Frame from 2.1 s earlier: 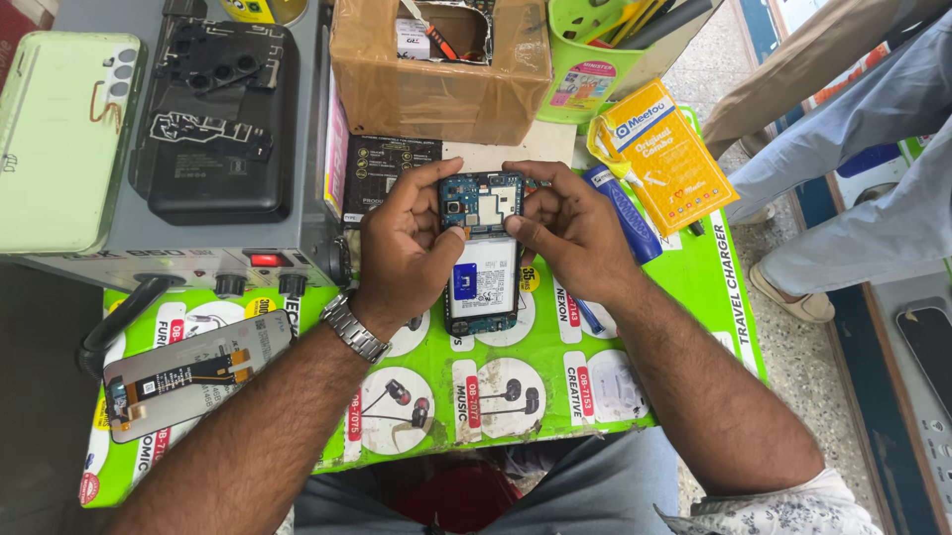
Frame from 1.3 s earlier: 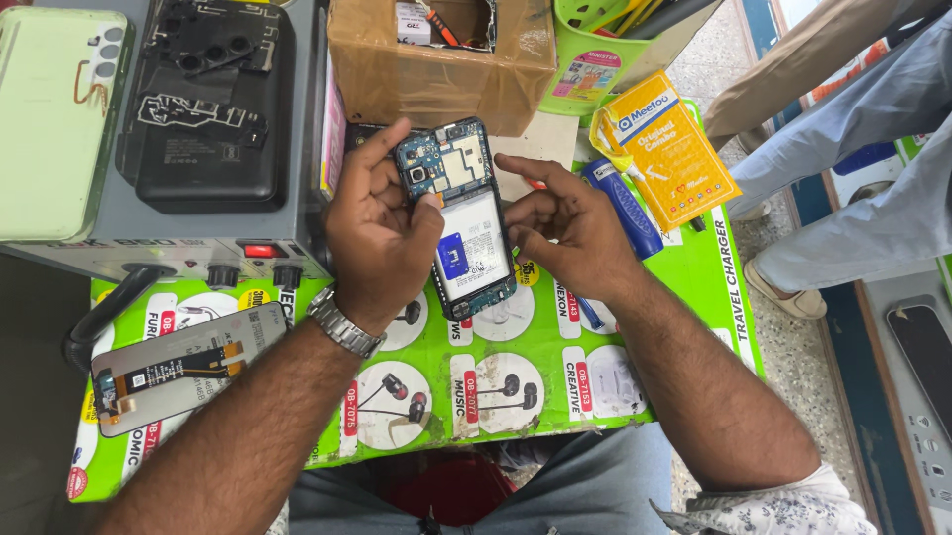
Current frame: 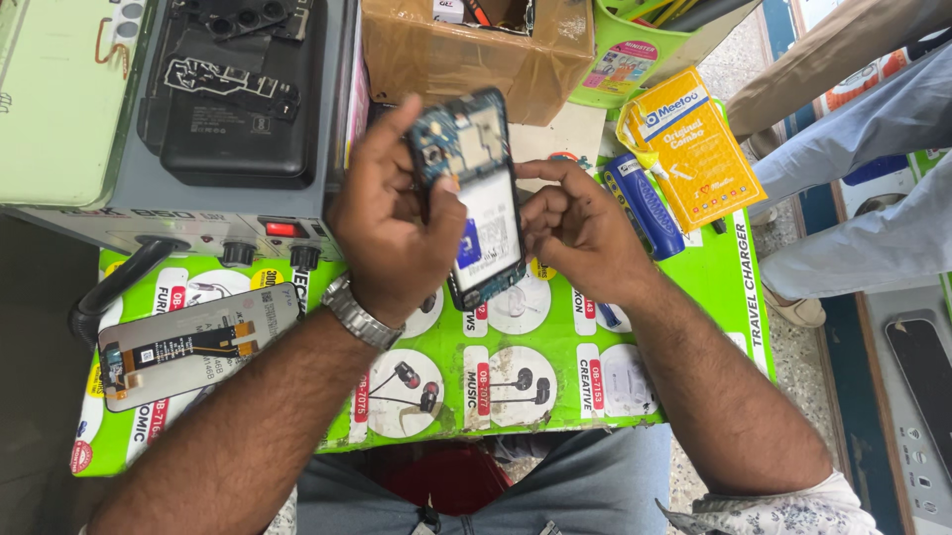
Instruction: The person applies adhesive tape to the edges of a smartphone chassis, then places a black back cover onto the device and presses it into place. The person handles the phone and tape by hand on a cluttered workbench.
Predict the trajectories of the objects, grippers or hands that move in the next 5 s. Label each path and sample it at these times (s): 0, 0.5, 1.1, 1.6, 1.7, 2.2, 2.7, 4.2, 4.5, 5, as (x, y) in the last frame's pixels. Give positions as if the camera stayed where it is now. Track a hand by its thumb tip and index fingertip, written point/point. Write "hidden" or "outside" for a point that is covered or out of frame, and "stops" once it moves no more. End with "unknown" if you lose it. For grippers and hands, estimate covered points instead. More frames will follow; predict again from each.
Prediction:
opened smartphone chassis: (470, 201) (465, 185) (480, 202) (484, 203) (482, 204) (486, 205) (483, 203) (463, 177) (478, 197) (490, 200)
left hand: (446, 180)/(409, 110) (437, 175)/(389, 111) (460, 188)/(427, 123) (465, 192)/(431, 127) (466, 193)/(431, 120) (467, 195)/(434, 125) (466, 195)/(429, 128) (430, 163)/(379, 101) (451, 177)/(415, 104) (466, 189)/(427, 116)
right hand: (540, 250)/(518, 177) (548, 249)/(548, 215) (534, 232)/(538, 202) (537, 229)/(549, 203) (538, 230)/(552, 204) (534, 232)/(552, 208) (530, 244)/(547, 210) (556, 234)/(531, 195) (537, 226)/(526, 196) (546, 224)/(530, 192)

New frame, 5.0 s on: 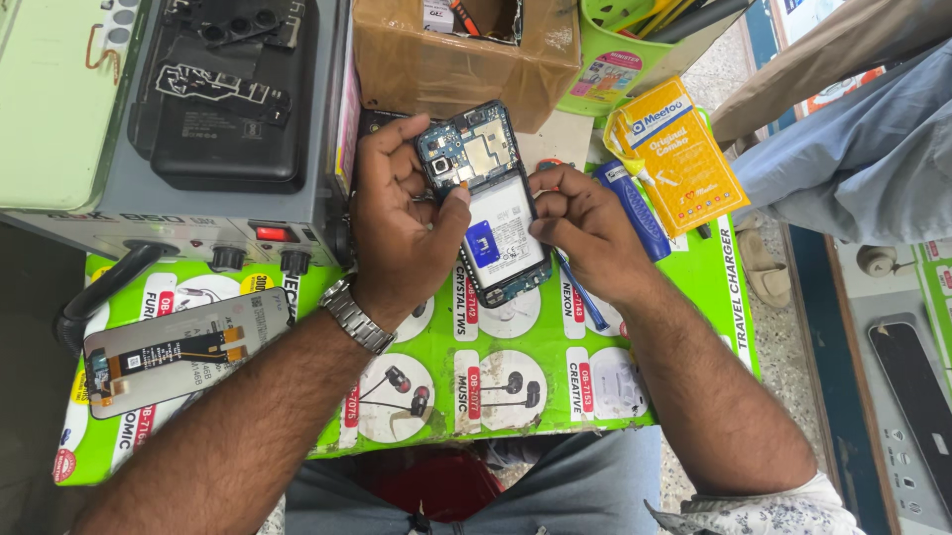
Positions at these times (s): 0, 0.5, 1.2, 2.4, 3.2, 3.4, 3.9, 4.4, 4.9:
opened smartphone chassis: (485, 204) (495, 273) (461, 302) stops
crumpled yellow glue tube: (623, 155) (623, 155) (631, 172) (532, 206) (495, 229) (492, 222) (519, 193) (533, 192) (541, 202)
left hand: (462, 193)/(423, 122) (467, 194)/(447, 142) (475, 195)/(459, 156) (497, 249)/(525, 180) (486, 235)/(506, 172) (484, 233)/(492, 164) (487, 212)/(503, 169) (498, 224)/(521, 185) (514, 233)/(509, 192)
right hand: (539, 228)/(523, 196) (539, 276)/(501, 232) (596, 163)/(610, 151) (535, 238)/(561, 172) (519, 241)/(516, 227) (503, 283)/(507, 213) (539, 208)/(537, 163) (545, 205)/(532, 159) (541, 214)/(530, 183)

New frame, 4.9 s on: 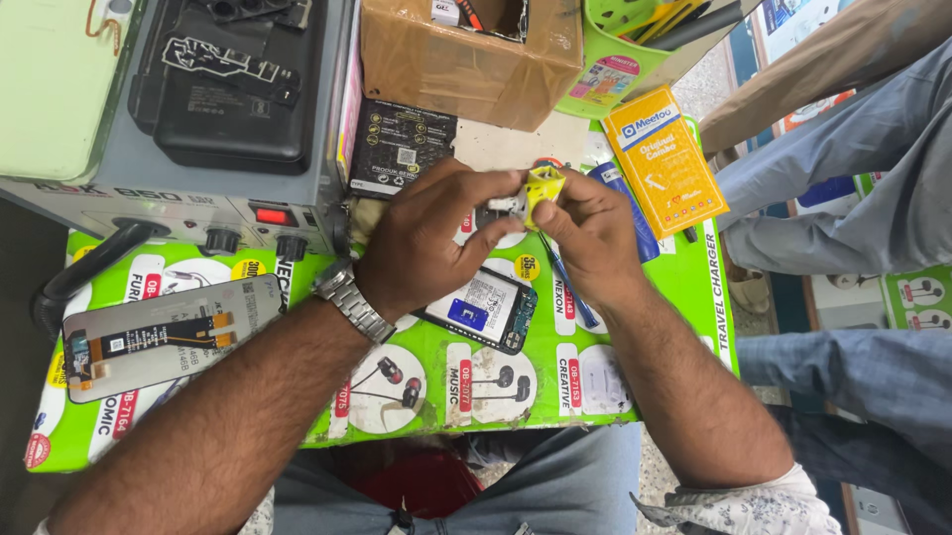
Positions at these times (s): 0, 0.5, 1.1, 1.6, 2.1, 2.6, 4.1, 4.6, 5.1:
opened smartphone chassis: (454, 296) (454, 296) (454, 296) (454, 296) (454, 296) (454, 296) (491, 325) (474, 334) (473, 335)
crumpled yellow glue tube: (541, 195) (544, 206) (530, 214) (542, 205) (539, 208) (580, 187) (586, 164) (543, 172) (563, 295)
small white glue cap: (503, 204) (509, 217) (495, 220) (498, 211) (490, 213) (460, 171) (489, 154) stops
left hand: (515, 224)/(513, 183) (505, 219)/(512, 202) (498, 196)/(498, 208) (504, 197)/(493, 208) (507, 226)/(498, 199) (483, 173)/(466, 166) (447, 381)/(474, 372) (485, 316)/(464, 265) (455, 366)/(437, 283)
right hand: (540, 208)/(528, 178) (545, 214)/(529, 197) (521, 236)/(522, 210) (531, 222)/(526, 198) (532, 224)/(527, 200) (584, 203)/(563, 176) (583, 174)/(570, 155) (537, 187)/(538, 171) (579, 289)/(564, 273)

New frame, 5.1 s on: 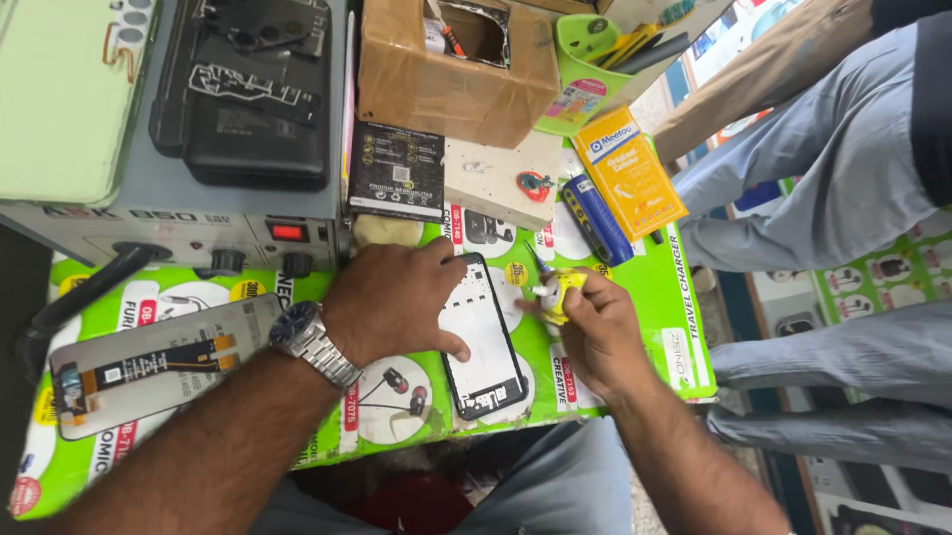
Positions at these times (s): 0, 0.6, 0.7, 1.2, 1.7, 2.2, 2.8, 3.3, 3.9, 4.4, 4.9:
crumpled yellow glue tube: (558, 294) (517, 252) (516, 256) (513, 257) (514, 256) (519, 259) (523, 262) (527, 267) (530, 276) (532, 284) (535, 295)
left hand: (462, 364)/(441, 287) (449, 364)/(435, 299) (453, 368)/(439, 300) (450, 370)/(427, 307) (450, 369)/(434, 302) stops
right hand: (573, 287)/(556, 274) (513, 260)/(514, 250) (509, 266)/(510, 255) (506, 271)/(509, 259) (508, 270)/(509, 256) (513, 269)/(515, 259) (517, 270)/(522, 263) (522, 276)/(525, 269) (525, 284)/(527, 279) (528, 293)/(530, 285) (529, 304)/(534, 298)

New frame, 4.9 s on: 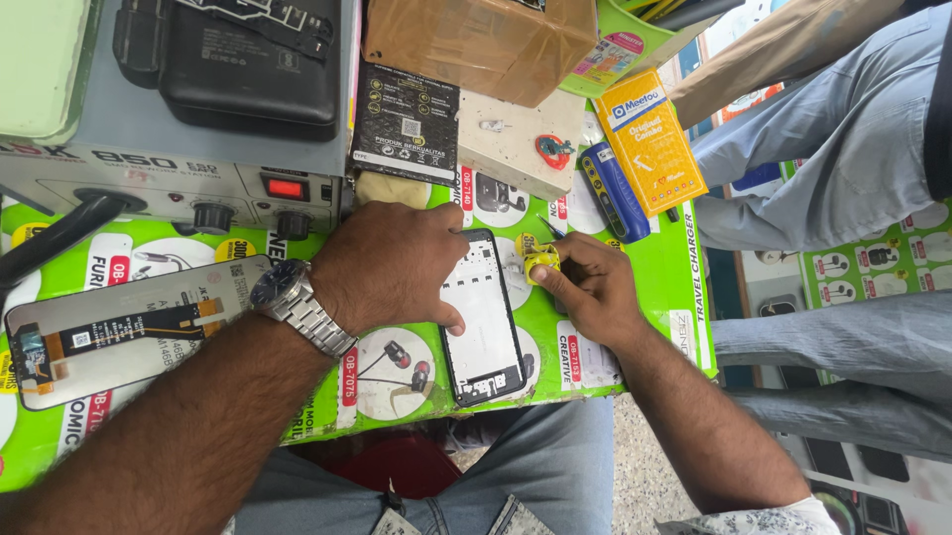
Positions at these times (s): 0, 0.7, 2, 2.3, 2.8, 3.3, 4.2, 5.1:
crumpled yellow glue tube: (541, 265) (545, 275) (549, 295) (550, 298) (552, 308) (554, 317) (556, 328) (560, 342)
right hand: (535, 273)/(539, 267) (540, 286)/(544, 280) (546, 306)/(545, 296) (547, 308)/(545, 299) (547, 319)/(546, 305) (551, 328)/(549, 312) (553, 341)/(550, 324) (558, 354)/(551, 337)

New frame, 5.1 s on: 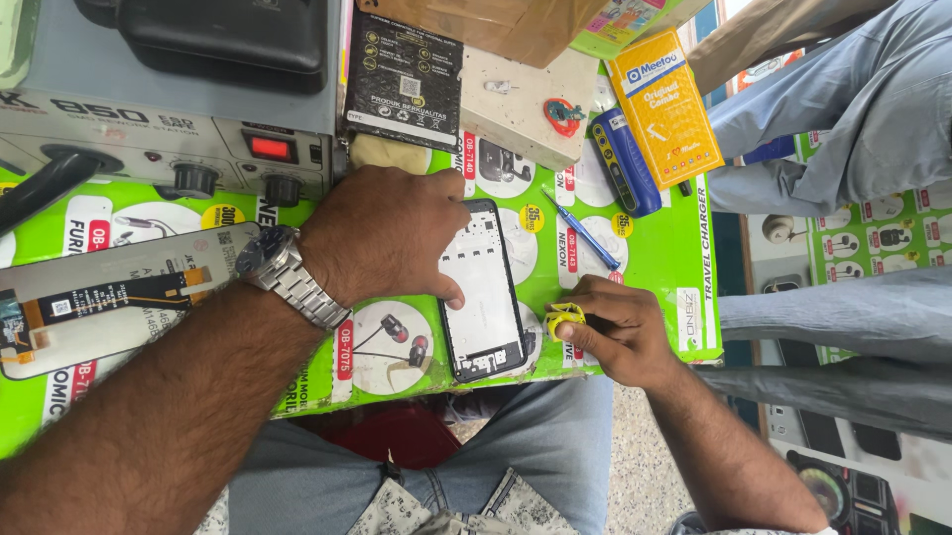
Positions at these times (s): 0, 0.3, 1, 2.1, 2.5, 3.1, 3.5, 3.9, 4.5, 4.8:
opened smartphone chassis: (476, 291) (477, 289) (476, 289) (482, 244) (483, 253) (477, 253) stops
crumpled yellow glue tube: (564, 320) (566, 325) (569, 340) (608, 331) (615, 254) (600, 243) (600, 245) (602, 248) (602, 253) (601, 257)
left hand: (452, 314)/(435, 236) (451, 311)/(429, 239) (453, 311)/(436, 234) (481, 268)/(428, 227) (486, 285)/(457, 246) (457, 273)/(465, 261) stops
right hand: (561, 332)/(555, 313) (563, 336)/(558, 317) (565, 348)/(558, 330) (616, 343)/(590, 319) (611, 256)/(608, 250) (592, 246)/(599, 240) (593, 249)/(600, 238) (595, 251)/(601, 235) (594, 255)/(598, 245) (593, 260)/(596, 254)

